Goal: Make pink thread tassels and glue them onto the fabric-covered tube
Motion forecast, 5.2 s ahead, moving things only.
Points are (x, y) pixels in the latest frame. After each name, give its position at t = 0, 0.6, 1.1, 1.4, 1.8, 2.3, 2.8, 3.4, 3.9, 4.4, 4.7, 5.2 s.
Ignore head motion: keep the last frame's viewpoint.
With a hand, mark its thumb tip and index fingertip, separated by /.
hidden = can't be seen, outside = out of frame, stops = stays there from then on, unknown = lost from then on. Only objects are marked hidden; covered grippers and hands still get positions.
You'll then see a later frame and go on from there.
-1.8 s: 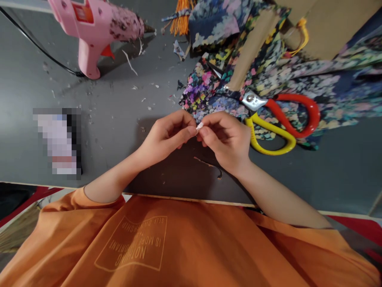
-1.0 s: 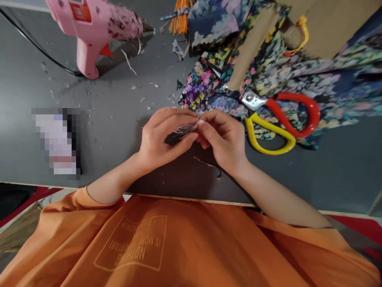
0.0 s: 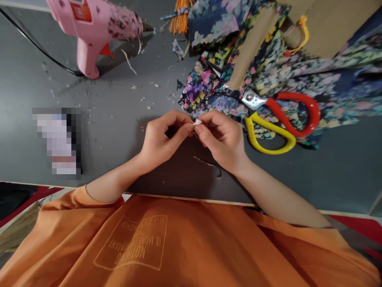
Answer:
pink thread tassel: (196, 124) (195, 125) (196, 126) (196, 128) (189, 137) (194, 131) (176, 134) (178, 134) (194, 135) (194, 129) (192, 128) (180, 132)
left hand: (193, 125)/(191, 129) (194, 129)/(192, 130) (199, 126)/(191, 134) (199, 128)/(192, 136) (201, 132)/(189, 140) (194, 130)/(193, 129) (190, 129)/(190, 131) (191, 130)/(191, 132) (190, 131)/(189, 134) (189, 128)/(188, 130) (189, 127)/(188, 130) (74, 74)/(86, 76)
right hand: (192, 127)/(196, 134) (191, 129)/(198, 134) (196, 128)/(197, 135) (200, 129)/(190, 119) (195, 133)/(188, 132) (198, 128)/(194, 131) (196, 129)/(193, 134) (194, 133)/(196, 138) (195, 136)/(195, 142) (190, 137)/(190, 135) (188, 136)/(190, 135) (194, 129)/(192, 133)

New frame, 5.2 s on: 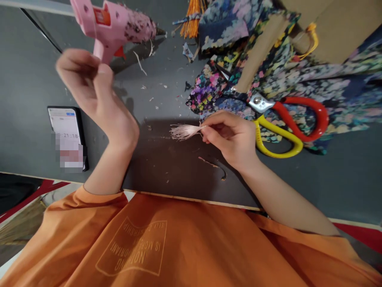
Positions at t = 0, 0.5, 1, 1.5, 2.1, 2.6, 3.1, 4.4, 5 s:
pink thread tassel: (187, 132) (185, 132) (185, 133) (188, 124) (188, 121) (188, 121) (174, 135) (171, 128) (170, 128)
pink hot glue gun: (113, 26) (120, 22) (123, 71) (130, 93) (148, 100) (147, 96) (145, 93) (142, 81) (140, 79)
small dark fabric scrap: (187, 85) (187, 85) (187, 85) (187, 85) (187, 85) (187, 85) (187, 85) (179, 85) (178, 85)
left hand: (92, 72)/(103, 74) (119, 50)/(112, 59) (118, 96)/(96, 95) (147, 102)/(137, 94) (139, 101)/(127, 113) unknown
right hand: (201, 129)/(199, 132) (201, 129)/(198, 131) (200, 131)/(198, 132) (204, 119)/(204, 121) (204, 117)/(204, 120) (204, 118)/(204, 121) (193, 135)/(189, 137) (188, 116)/(182, 115) (188, 116)/(181, 112)

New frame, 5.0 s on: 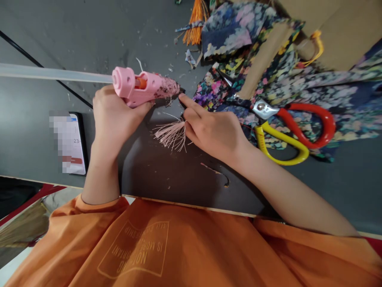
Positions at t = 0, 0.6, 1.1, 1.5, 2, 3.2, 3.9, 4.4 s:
pink thread tassel: (173, 134) (171, 135) (183, 125) (189, 122) (187, 121) (193, 123) (197, 114) (198, 114)
pink hot glue gun: (143, 86) (140, 84) (131, 94) (137, 119) (127, 72) (118, 53) stops
small dark fabric scrap: (181, 92) (178, 74) stops
left hand: (152, 102)/(138, 103) (146, 103)/(135, 98) (153, 109)/(138, 95) (148, 118)/(143, 119) (140, 92)/(118, 78) (200, 104)/(201, 111) (211, 135)/(214, 135) (207, 132)/(204, 135)
right hand: (190, 122)/(183, 117) (190, 125)/(184, 121) (199, 121)/(200, 125) (205, 118)/(202, 121) (206, 117)/(202, 120) (204, 122)/(198, 122) (209, 116)/(204, 122) (216, 109)/(222, 122)

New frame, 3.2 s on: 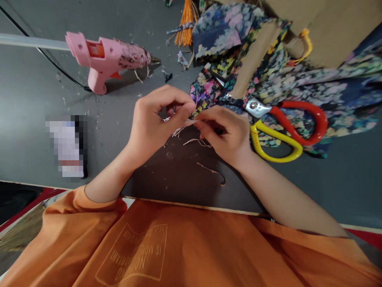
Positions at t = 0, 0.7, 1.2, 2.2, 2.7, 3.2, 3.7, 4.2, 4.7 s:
pink thread tassel: (186, 124) (190, 115) (191, 115) (178, 135) (189, 119) (185, 118) (188, 131) (183, 142) (186, 144)
left hand: (192, 105)/(193, 112) (204, 135)/(207, 135) (201, 133)/(198, 135) (192, 112)/(189, 118) (199, 134)/(199, 137) (202, 135)/(202, 138) (201, 121)/(199, 123) (206, 136)/(197, 137) (209, 136)/(195, 139)
right hand: (198, 123)/(191, 123) (202, 117)/(198, 122) (207, 110)/(215, 122) (191, 131)/(189, 136) (200, 118)/(201, 126) (201, 117)/(205, 119) (197, 125)/(195, 126) (196, 131)/(192, 132) (196, 129)/(196, 131)

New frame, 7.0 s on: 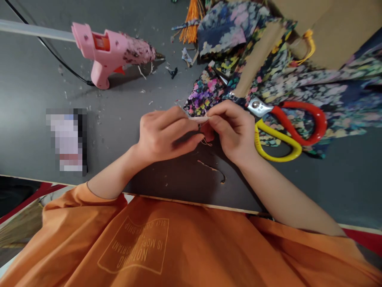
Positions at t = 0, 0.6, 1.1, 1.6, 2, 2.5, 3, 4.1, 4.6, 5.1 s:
pink thread tassel: (195, 118) (194, 107) (196, 108) (193, 108) (193, 101) (189, 101) (186, 95) (197, 96) (187, 99) (204, 117)
left hand: (201, 133)/(198, 127) (193, 120)/(199, 120) (198, 125)/(197, 130) (199, 127)/(202, 129) (200, 132)/(203, 135) (199, 133)/(202, 136) (198, 119)/(192, 122) (204, 125)/(202, 129) (199, 126)/(201, 124) (203, 130)/(201, 131)
right hand: (208, 115)/(208, 126) (208, 115)/(204, 122) (215, 107)/(212, 119) (218, 105)/(213, 128) (214, 108)/(212, 133) (211, 109)/(208, 134) (206, 118)/(200, 113) (214, 112)/(210, 128) (213, 113)/(208, 129) (210, 115)/(208, 131)

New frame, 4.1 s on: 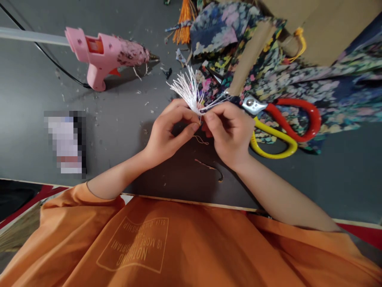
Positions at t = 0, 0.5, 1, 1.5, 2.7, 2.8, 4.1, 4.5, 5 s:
pink thread tassel: (191, 96) (181, 99) (198, 116) (195, 118) (194, 120) (195, 121) (190, 121) (194, 116) (170, 123)
left hand: (198, 124)/(197, 128) (194, 125)/(196, 124) (199, 129)/(196, 130) (190, 123)/(194, 125) (192, 126)/(194, 128) (193, 127)/(194, 128) (194, 121)/(194, 116) (190, 118)/(195, 119) (192, 119)/(196, 121)
right hand: (207, 111)/(205, 127) (207, 112)/(203, 128) (204, 114)/(203, 130) (202, 120)/(195, 112) (199, 121)/(201, 126) (198, 121)/(202, 128) (199, 119)/(193, 119) (198, 120)/(195, 123) (196, 123)/(196, 129)

